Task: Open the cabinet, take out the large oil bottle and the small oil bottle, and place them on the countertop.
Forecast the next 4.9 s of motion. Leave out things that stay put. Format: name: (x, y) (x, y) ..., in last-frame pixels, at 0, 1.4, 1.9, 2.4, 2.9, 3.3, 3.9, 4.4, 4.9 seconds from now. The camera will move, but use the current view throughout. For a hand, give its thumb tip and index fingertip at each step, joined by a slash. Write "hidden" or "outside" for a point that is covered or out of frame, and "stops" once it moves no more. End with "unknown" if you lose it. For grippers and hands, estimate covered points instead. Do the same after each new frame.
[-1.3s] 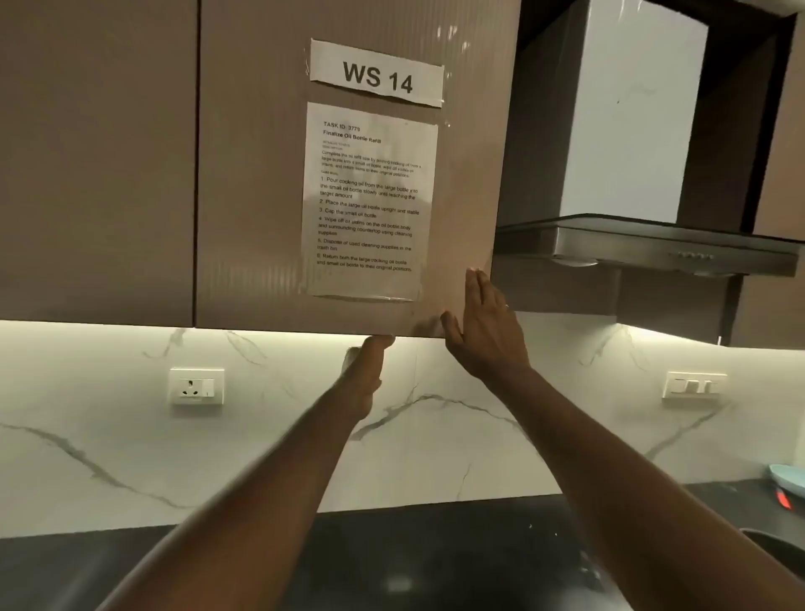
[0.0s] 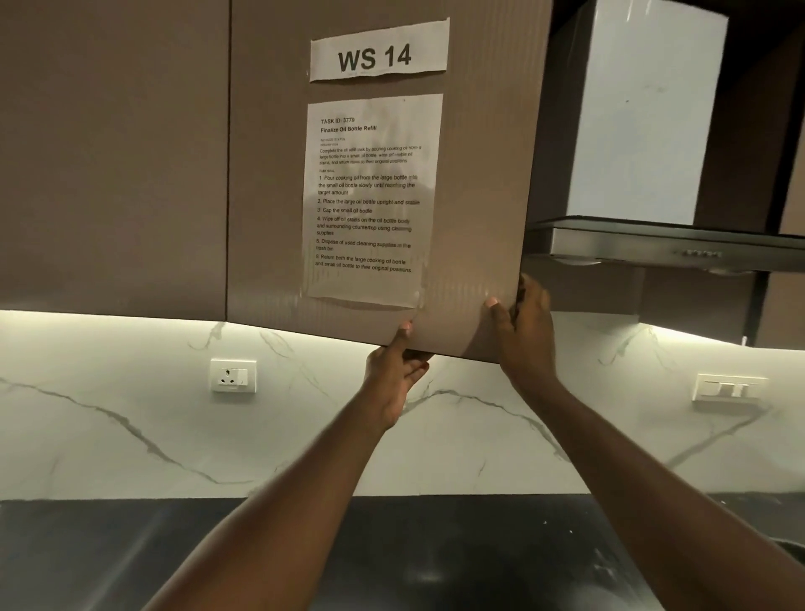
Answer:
brown cabinet door with WS 14 label: (384, 170) outside outside (67, 167) stops
large plastic oil bottle: hidden (333, 237) (333, 237) (333, 237) (333, 237) (337, 234) (332, 230) (304, 239) (282, 350)
small glass oil bottle: hidden (394, 278) (394, 278) (394, 278) (394, 278) (396, 275) (390, 265) (370, 283) (356, 389)
black spout cap: hidden (396, 245) (396, 245) (396, 245) (396, 245) (400, 243) (393, 230) (372, 237) (357, 338)
red bottle cap: hidden (336, 166) (336, 166) (336, 166) (336, 166) (341, 169) (337, 157) (307, 140) (286, 252)
right hand: (495, 298)/(516, 276) outside outside (350, 289)/(384, 233) (403, 263)/(426, 232) (382, 267)/(412, 249) (371, 259)/(399, 245) (348, 275)/(386, 255) (336, 377)/(376, 354)

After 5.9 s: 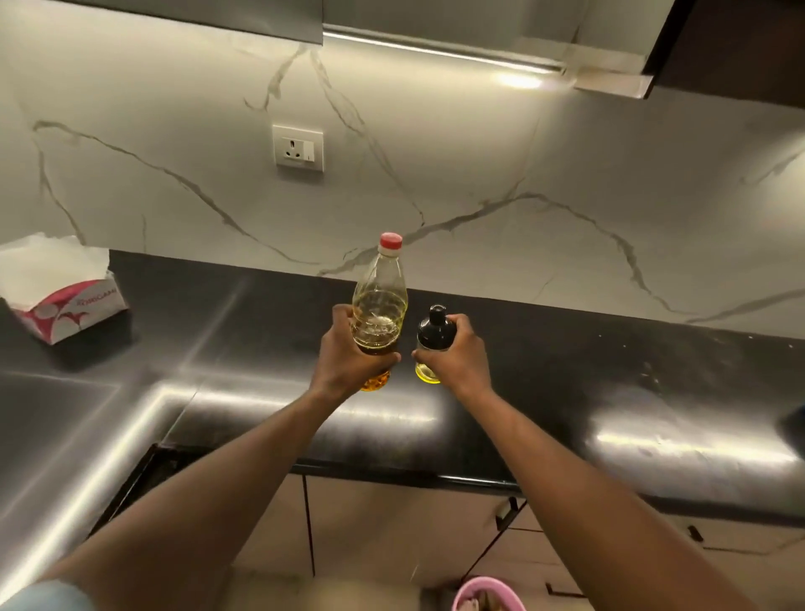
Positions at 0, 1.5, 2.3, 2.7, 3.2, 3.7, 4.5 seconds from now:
brown cabinet door with WS 14 label: (214, 15) (214, 15) (214, 15) outside hidden hidden outside
large plastic oil bottle: (380, 315) (364, 372) stops
small glass oil bottle: (433, 353) (419, 406) stops
black spout cap: (436, 319) (426, 381) stops
red bottle cap: (391, 239) (370, 311) stops
left hand: (401, 358)/(363, 316) (393, 399)/(350, 356) (228, 256)/(126, 185) (59, 108)/outside unknown
right hand: (413, 354)/(441, 323) (401, 405)/(429, 368) (345, 270)/(372, 193) (209, 102)/outside unknown

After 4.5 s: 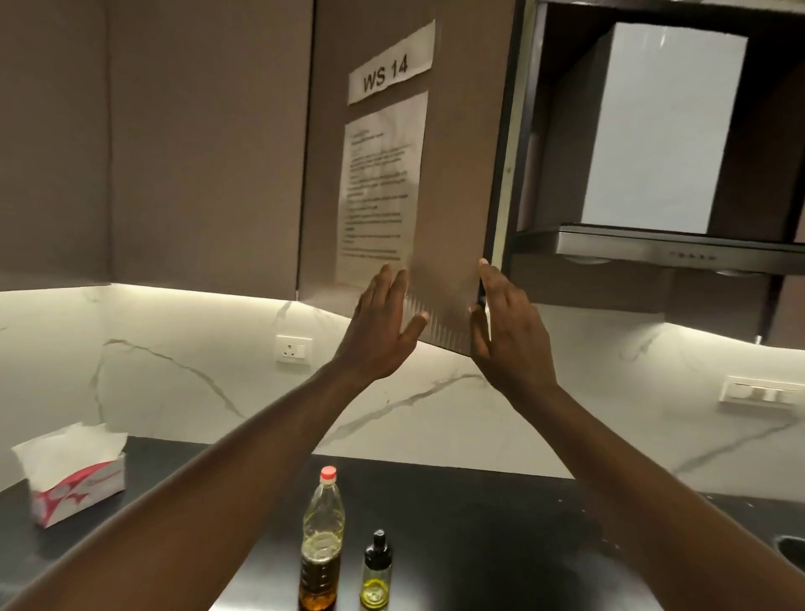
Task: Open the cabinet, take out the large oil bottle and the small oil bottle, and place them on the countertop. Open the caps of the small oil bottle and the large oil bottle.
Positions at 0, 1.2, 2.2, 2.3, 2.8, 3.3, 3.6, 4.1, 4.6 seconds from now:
brown cabinet door with WS 14 label: (405, 164) (413, 201) (423, 214) (422, 216) (398, 301) stops
small glass oil bottle: (376, 581) (376, 581) (376, 581) (376, 581) (376, 581) (376, 581) (376, 581) (377, 563) (377, 567)
left hand: (424, 312)/(402, 269) (452, 306)/(442, 269) (440, 312)/(429, 273) (439, 312)/(426, 274) (426, 380)/(413, 339) (389, 503)/(382, 458) (381, 563)/(361, 515) (389, 577)/(379, 549) (393, 570)/(380, 545)
right hand: (462, 310)/(486, 267) (480, 306)/(508, 278) (479, 320)/(488, 287) (469, 321)/(481, 288) (433, 381)/(443, 351) (406, 489)/(411, 464) (397, 527)/(396, 500) (374, 540)/(382, 523) (376, 538)/(381, 531)

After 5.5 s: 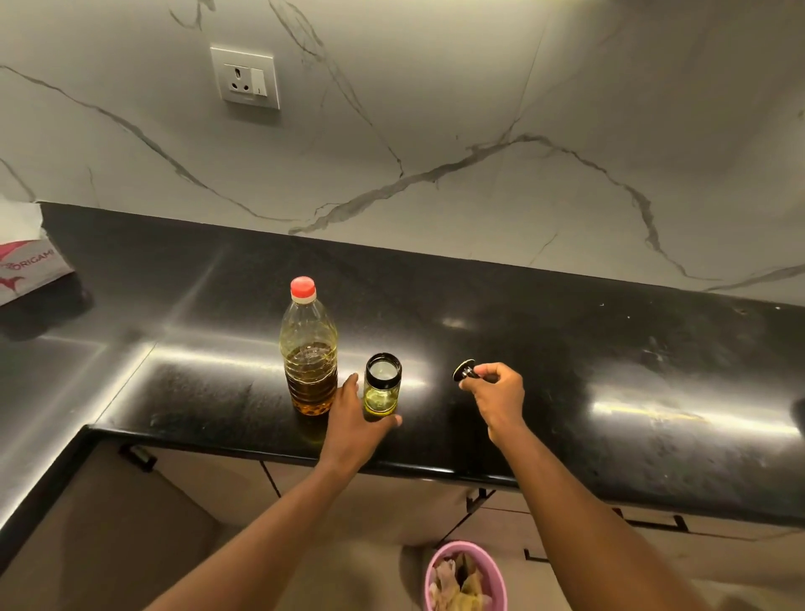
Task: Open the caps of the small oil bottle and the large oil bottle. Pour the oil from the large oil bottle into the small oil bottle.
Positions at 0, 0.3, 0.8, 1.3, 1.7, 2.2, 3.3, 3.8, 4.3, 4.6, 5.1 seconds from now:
large plastic oil bottle: (309, 353) (309, 353) (309, 353) (309, 353) (310, 358) (308, 358) (313, 354) (310, 350) (315, 350) (308, 359) (293, 375)
black spout cap: (467, 372) (471, 383) (477, 389) hidden hidden hidden (495, 391) stops
red bottle cap: (302, 287) (302, 287) (302, 287) (302, 287) (306, 281) (301, 284) (443, 373) (454, 408) stops
left hand: (399, 418)/(354, 373) (397, 427)/(351, 383) (391, 431)/(347, 388) (313, 351)/(261, 328) (335, 340)/(303, 304) (332, 344)/(301, 311) (338, 380)/(292, 328) (346, 376)/(300, 338) (336, 379)/(303, 342) (316, 392)/(296, 341) (295, 394)/(294, 345)
right hand: (464, 385)/(473, 373) (465, 395)/(476, 381) (468, 402)/(488, 379) (337, 281)/(344, 278) (286, 284)/(309, 288) (288, 300)/(281, 283) (434, 386)/(437, 374) (446, 414)/(450, 396) (430, 405)/(437, 384) (376, 399)/(402, 359) (364, 388)/(397, 350)

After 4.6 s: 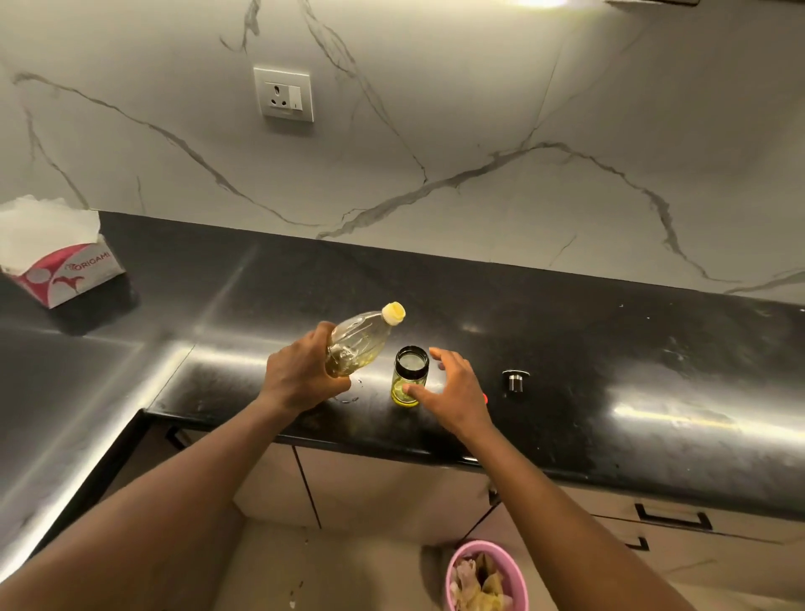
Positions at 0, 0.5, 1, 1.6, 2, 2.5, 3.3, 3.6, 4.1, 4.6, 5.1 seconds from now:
large plastic oil bottle: (342, 350) (328, 365) (324, 366) (316, 360) (315, 356) (315, 354) (315, 351) stops
left hand: (352, 379)/(333, 332) (331, 381)/(330, 337) (325, 379)/(332, 334) (318, 371)/(328, 330) (316, 368)/(328, 328) (314, 367)/(329, 324) (311, 365)/(330, 320) stops

